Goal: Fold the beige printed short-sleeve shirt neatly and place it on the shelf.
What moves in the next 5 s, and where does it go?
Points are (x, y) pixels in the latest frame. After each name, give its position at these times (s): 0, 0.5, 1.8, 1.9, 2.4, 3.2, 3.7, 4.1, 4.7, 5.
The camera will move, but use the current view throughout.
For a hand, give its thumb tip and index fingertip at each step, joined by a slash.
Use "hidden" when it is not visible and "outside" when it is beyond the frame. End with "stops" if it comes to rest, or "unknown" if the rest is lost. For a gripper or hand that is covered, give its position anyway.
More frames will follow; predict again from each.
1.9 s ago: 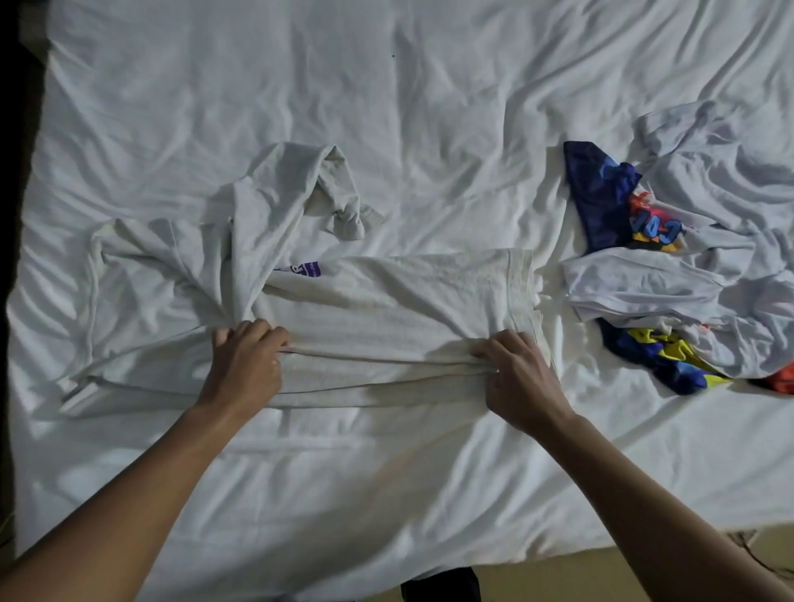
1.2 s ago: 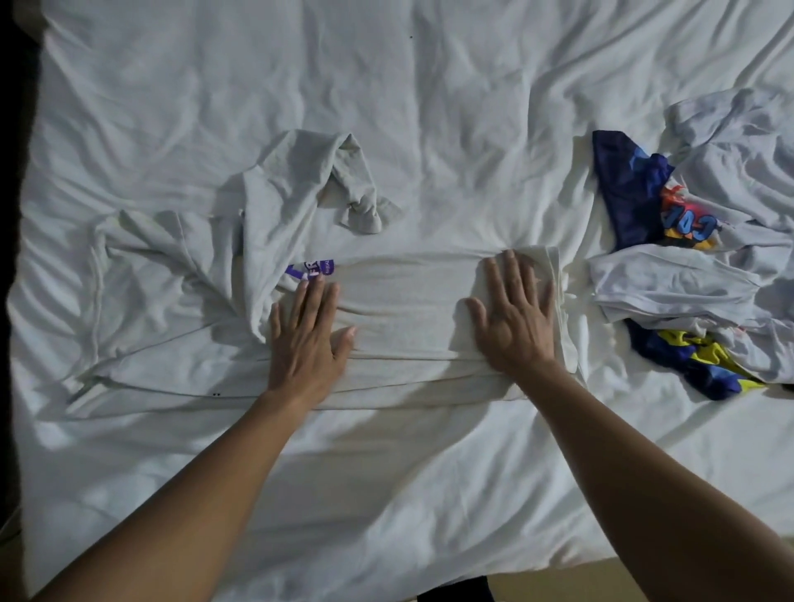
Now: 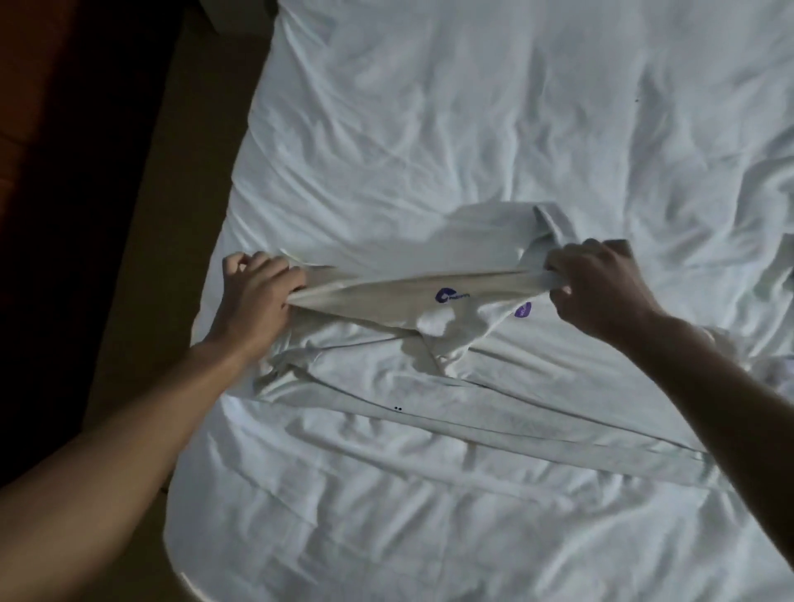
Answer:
beige printed shirt with green collar trim: (478, 360) (496, 367) (511, 381) (519, 383) (516, 380) (502, 379) (562, 383) (503, 380) (475, 374) (511, 374)
left hand: (274, 305)/(296, 293) (391, 372)/(409, 334) (427, 370)/(423, 369) (456, 380)/(462, 359) (460, 354)/(464, 356) (452, 380)/(454, 369) (346, 368)/(355, 358) (304, 324)/(318, 306) (285, 250)/(267, 259) (372, 329)/(374, 290)
right hand: (570, 292)/(561, 280) (523, 417)/(526, 402) (726, 399)/(743, 414) (711, 394)/(735, 408) (726, 409)/(747, 417) (545, 405)/(535, 368) (468, 375)/(467, 358) (490, 309)/(495, 304) (460, 298)/(468, 269) (420, 339)/(430, 299)

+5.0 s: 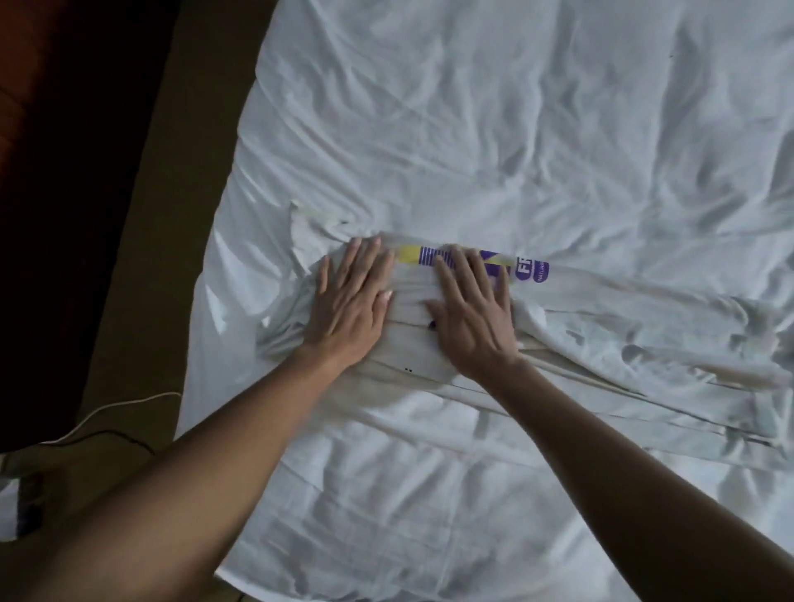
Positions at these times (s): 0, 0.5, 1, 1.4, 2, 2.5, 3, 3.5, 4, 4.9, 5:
beige printed shirt with green collar trim: (527, 341) (511, 333) (530, 341) (511, 337) (565, 349) (538, 343) (454, 328) (443, 330) (426, 334) (515, 332) (518, 333)
left hand: (383, 291)/(386, 250) (388, 298)/(394, 250) (509, 339)/(508, 296) (624, 396)/(632, 350) (789, 457)/outside (616, 418)/(613, 427) (474, 380)/(461, 394) (441, 387)/(438, 397) (278, 342)/(281, 358) (596, 419)/(594, 432) (594, 431)/(596, 440)
right hand: (434, 303)/(444, 262) (644, 325)/(670, 292) (690, 354)/(706, 320) (769, 349)/outside (767, 328)/(774, 328) (636, 251)/(623, 256) (513, 267)/(507, 254) (480, 262)/(483, 260) (340, 225)/(356, 203) (628, 271)/(594, 274) (643, 288)/(594, 289)

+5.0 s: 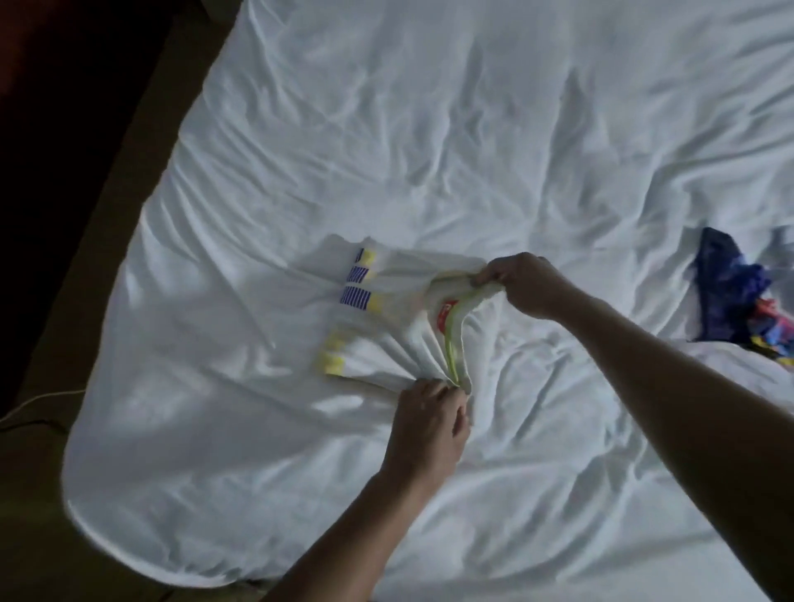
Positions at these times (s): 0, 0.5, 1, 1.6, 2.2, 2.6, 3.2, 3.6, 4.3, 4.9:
beige printed shirt with green collar trim: (403, 320) (407, 324) (425, 332) (445, 366) (443, 369) (447, 370) (444, 377) (444, 376) (450, 370) (452, 351)
left hand: (459, 411)/(457, 417) (438, 410)/(429, 392) (404, 347)/(413, 337) (383, 382)/(381, 382) (379, 379)/(363, 387) (374, 373)/(368, 384) (387, 397)/(365, 407) (389, 350)/(391, 352) (399, 308)/(406, 304) (412, 271)/(399, 263)
right hand: (517, 288)/(475, 286) (489, 279)/(488, 283) (498, 313)/(507, 327) (522, 338)/(536, 307) (480, 419)/(493, 440) (506, 431)/(510, 448) (491, 447)/(509, 449) (511, 357)/(516, 364) (527, 334)/(525, 337) (529, 299)/(531, 305)

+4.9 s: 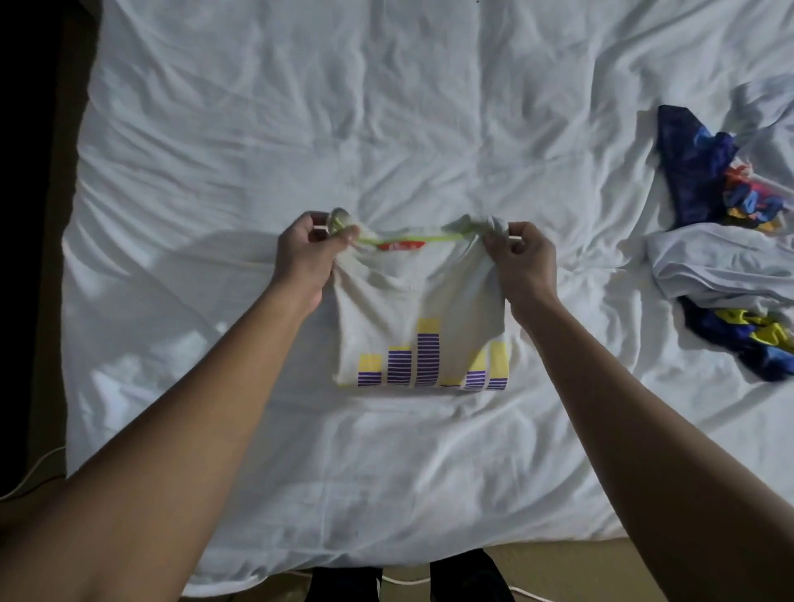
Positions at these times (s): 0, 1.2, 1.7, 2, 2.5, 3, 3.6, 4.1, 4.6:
beige printed shirt with green collar trim: (421, 304) (409, 315) (409, 318) (412, 322) (416, 322) (419, 315) (417, 312) (409, 311) (407, 313)
left hand: (357, 232)/(341, 227) (361, 349)/(327, 365) (355, 331)/(344, 340) (355, 297)/(358, 298) (337, 260)/(335, 257) (366, 250)/(342, 230) (422, 340)/(423, 293) (375, 337)/(371, 291) (351, 323)/(340, 327)
right hand: (486, 229)/(491, 235) (412, 370)/(425, 322) (411, 368)/(425, 316) (452, 279)/(471, 241) (489, 256)/(495, 257) (472, 224)/(494, 234) (465, 348)/(476, 307) (423, 330)/(438, 288) (407, 348)/(415, 302)

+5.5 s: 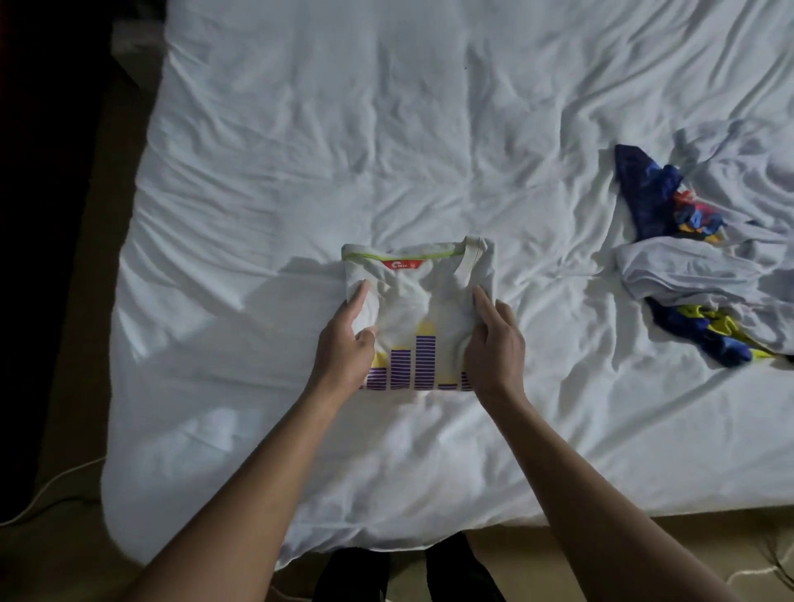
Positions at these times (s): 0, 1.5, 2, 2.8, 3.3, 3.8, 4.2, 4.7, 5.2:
beige printed shirt with green collar trim: (418, 317) hidden hidden hidden hidden outside hidden hidden hidden

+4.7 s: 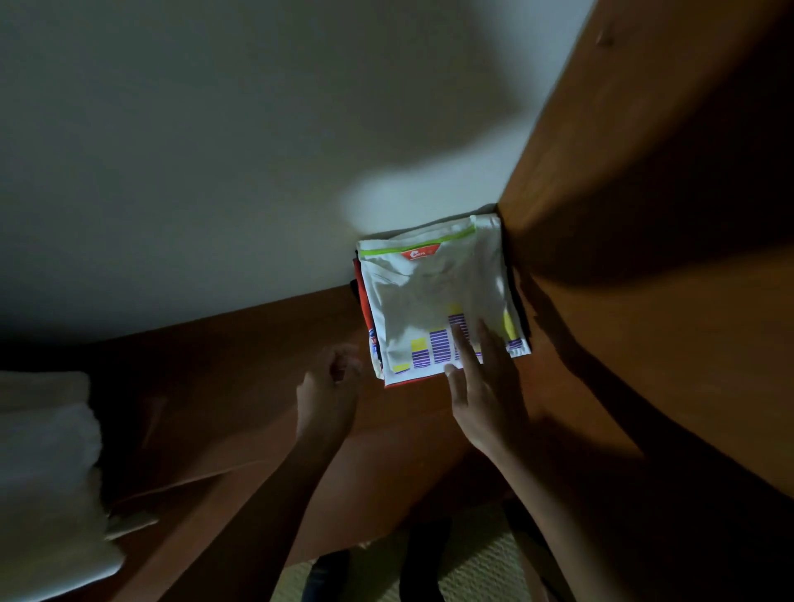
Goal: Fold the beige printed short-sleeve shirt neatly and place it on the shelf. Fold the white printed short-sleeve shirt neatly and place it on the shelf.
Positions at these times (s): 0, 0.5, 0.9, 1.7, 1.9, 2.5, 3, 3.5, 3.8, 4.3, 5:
left hand: (351, 363)/(355, 353) (325, 466)/(341, 455) outside unknown
right hand: (453, 362)/(460, 325) (528, 584)/(552, 513) unknown

